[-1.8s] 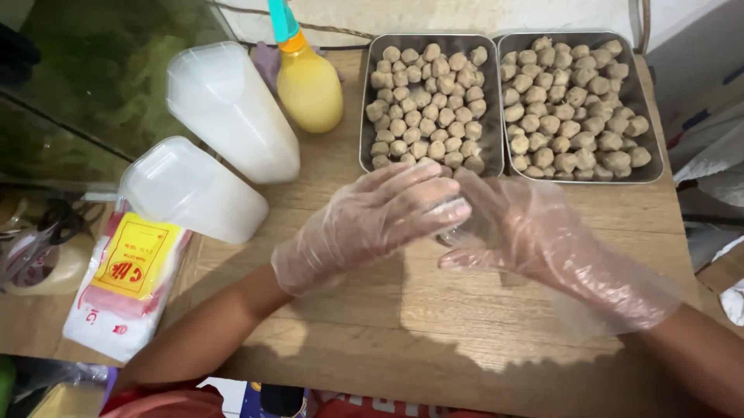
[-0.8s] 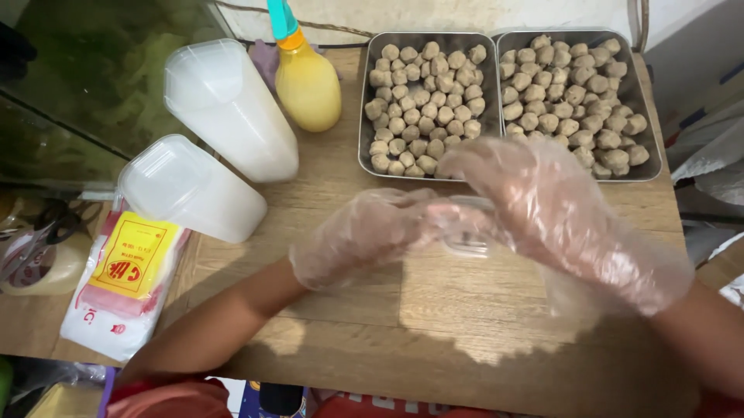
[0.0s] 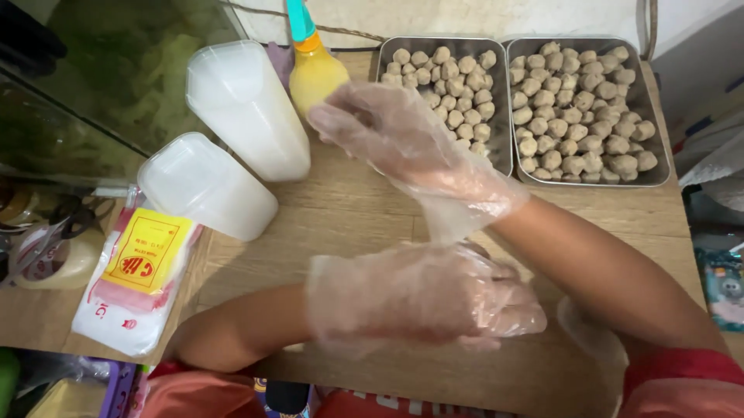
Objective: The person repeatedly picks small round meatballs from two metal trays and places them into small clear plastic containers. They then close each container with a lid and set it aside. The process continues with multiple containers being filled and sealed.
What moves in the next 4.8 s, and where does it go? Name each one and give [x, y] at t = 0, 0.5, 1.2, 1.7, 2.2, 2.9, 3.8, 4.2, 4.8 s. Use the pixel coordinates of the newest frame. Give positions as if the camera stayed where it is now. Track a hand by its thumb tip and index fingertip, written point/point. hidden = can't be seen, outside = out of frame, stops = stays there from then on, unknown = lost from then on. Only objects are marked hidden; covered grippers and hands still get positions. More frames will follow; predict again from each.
small clear plastic container: hidden hidden [230, 72] [207, 64] [253, 138] [454, 244] [450, 240] [446, 227] [441, 230]
left hand: [499, 336]/[531, 304] [234, 119]/[211, 75] [211, 101]/[212, 97] [192, 95]/[201, 87] [211, 324]/[230, 201] [431, 258]/[437, 263] [422, 252]/[436, 260] [419, 243]/[435, 250] [424, 253]/[429, 249]
right hand: [317, 118]/[324, 133] [430, 189]/[421, 181] [453, 204]/[442, 193] [454, 204]/[444, 190] [469, 166]/[467, 171] [440, 93]/[449, 76] [447, 88]/[428, 71] [467, 121]/[462, 132] [448, 217]/[435, 208]

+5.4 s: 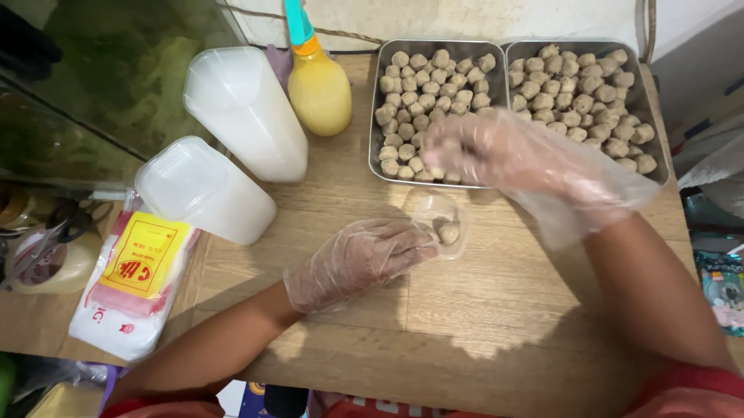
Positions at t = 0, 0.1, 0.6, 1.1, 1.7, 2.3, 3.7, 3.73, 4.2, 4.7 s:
small clear plastic container: [441, 226] [439, 226] [442, 224] [441, 226] [442, 222] [439, 225] [444, 227] [444, 227] [442, 234] [476, 245]
clear plastic lid: hidden hidden hidden hidden hidden [184, 174] [441, 200] [449, 194] [442, 224] [473, 237]
left hand: [426, 255]/[430, 250] [427, 255]/[432, 251] [423, 258]/[431, 250] [424, 253]/[427, 252] [305, 204]/[301, 186] [209, 214]/[178, 113] [475, 241]/[462, 238] [470, 225]/[461, 232] [419, 235]/[435, 221] [435, 224]/[475, 225]
right hand: [442, 193]/[432, 183] [427, 175]/[420, 161] [385, 123]/[400, 123] [445, 230]/[462, 222] [462, 212]/[488, 227] [471, 249]/[472, 247] [447, 262]/[427, 134] [449, 248]/[435, 130] [451, 255]/[435, 201] [390, 185]/[392, 149]

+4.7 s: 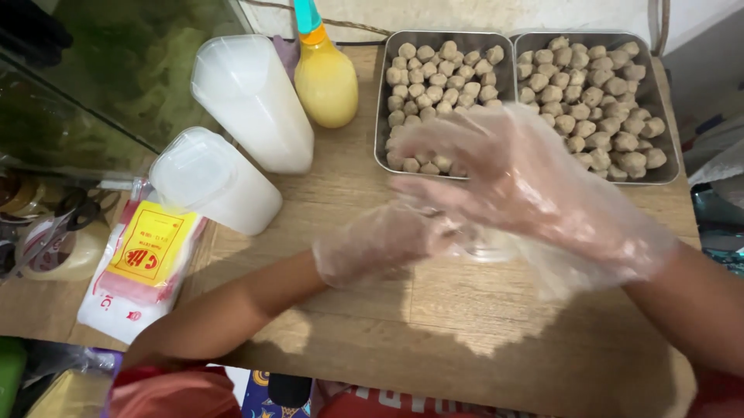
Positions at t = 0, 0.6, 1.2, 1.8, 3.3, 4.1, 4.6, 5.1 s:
small clear plastic container: hidden hidden [240, 70] [220, 67] [460, 248] [457, 241] [448, 232] [451, 225]
left hand: [441, 217]/[481, 219] [431, 235]/[437, 208] [237, 99]/[241, 108] [209, 86]/[235, 82] [425, 263]/[454, 275] [427, 256]/[451, 265] [437, 262]/[429, 259] [430, 251]/[444, 251]
right hand: [397, 174]/[400, 138] [336, 135]/[337, 140] [440, 199]/[422, 196] [444, 231]/[425, 213] [410, 72]/[399, 58] [455, 45]/[459, 54] [438, 238]/[452, 228] [478, 118]/[468, 111]

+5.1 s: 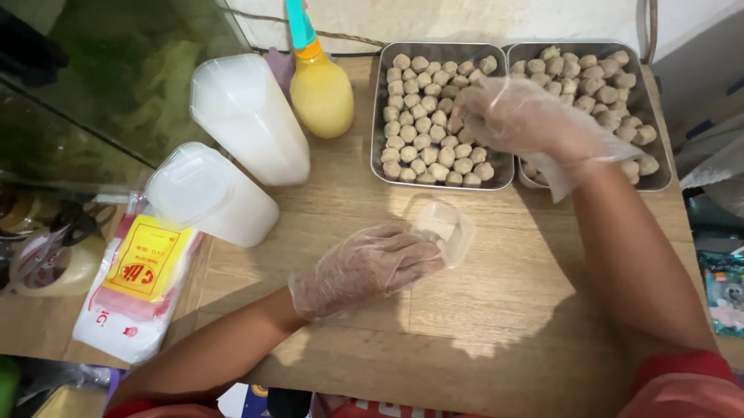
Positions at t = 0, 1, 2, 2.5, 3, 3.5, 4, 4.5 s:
clear plastic lid: hidden hidden hidden [190, 179] [187, 184] [203, 213] [358, 221] [453, 217]
left hand: [425, 259]/[438, 259] [419, 247]/[459, 253] [292, 166]/[273, 173] [214, 197]/[160, 120] [145, 196]/[140, 144] [166, 218]/[197, 177] [298, 226]/[347, 193] [428, 212]/[463, 213]
right hand: [469, 126]/[459, 119] [493, 79]/[485, 70] [460, 230]/[431, 207] [496, 284]/[493, 281] [472, 206]/[486, 197] [489, 173]/[500, 184] [464, 221]/[449, 214] [485, 253]/[459, 245]

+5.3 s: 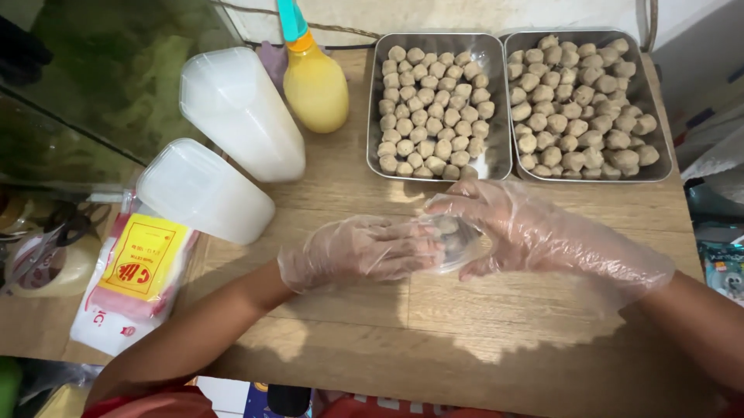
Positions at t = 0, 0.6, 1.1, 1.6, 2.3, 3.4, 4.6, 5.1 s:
small clear plastic container: hidden hidden hidden hidden [227, 84] [447, 245] [437, 223] [430, 224]
left hand: [412, 255]/[433, 262] [413, 237]/[449, 247] [500, 245]/[540, 259] [343, 266]/[399, 232] [194, 123]/[237, 100] [428, 276]/[425, 273] [425, 255]/[426, 252] [419, 254]/[423, 250]
right hand: [461, 279]/[428, 208] [459, 257]/[447, 196] [280, 144]/[279, 141] [385, 129]/[373, 141] [465, 231]/[438, 214] [438, 167]/[433, 155] [451, 166]/[461, 144] [437, 210]/[429, 195]

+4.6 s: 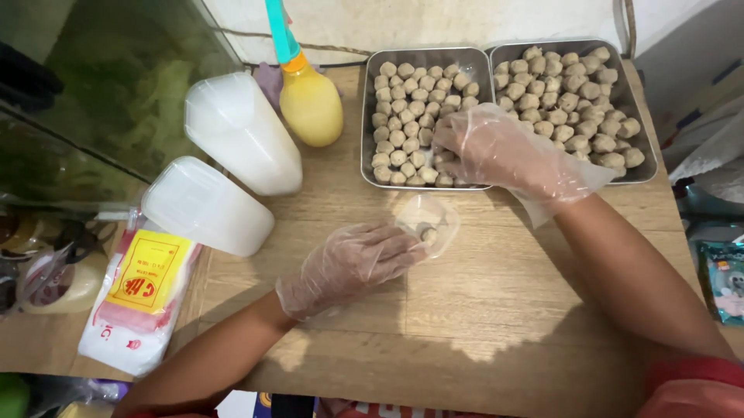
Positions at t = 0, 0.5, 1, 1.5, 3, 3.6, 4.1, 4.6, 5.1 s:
small clear plastic container: [427, 225] [421, 226] [427, 223] [426, 223] [428, 220] [428, 220] [428, 220] [427, 224] [444, 235]
clear plastic lid: hidden hidden hidden hidden [192, 189] [176, 180] [404, 221] [426, 219] [444, 227]
left hand: [417, 256]/[418, 254] [412, 256]/[415, 252] [412, 253]/[415, 251] [413, 255]/[419, 249] [159, 271]/[210, 180] [201, 213]/[169, 126] [432, 259]/[428, 198] [409, 252]/[411, 186] [414, 242]/[432, 220]
right hand: [442, 172]/[451, 150] [428, 213]/[421, 199] [454, 181]/[454, 166] [459, 170]/[451, 156] [436, 158]/[420, 166] [441, 205]/[413, 212] [431, 256]/[426, 166] [433, 254]/[440, 194] [450, 200]/[421, 174]

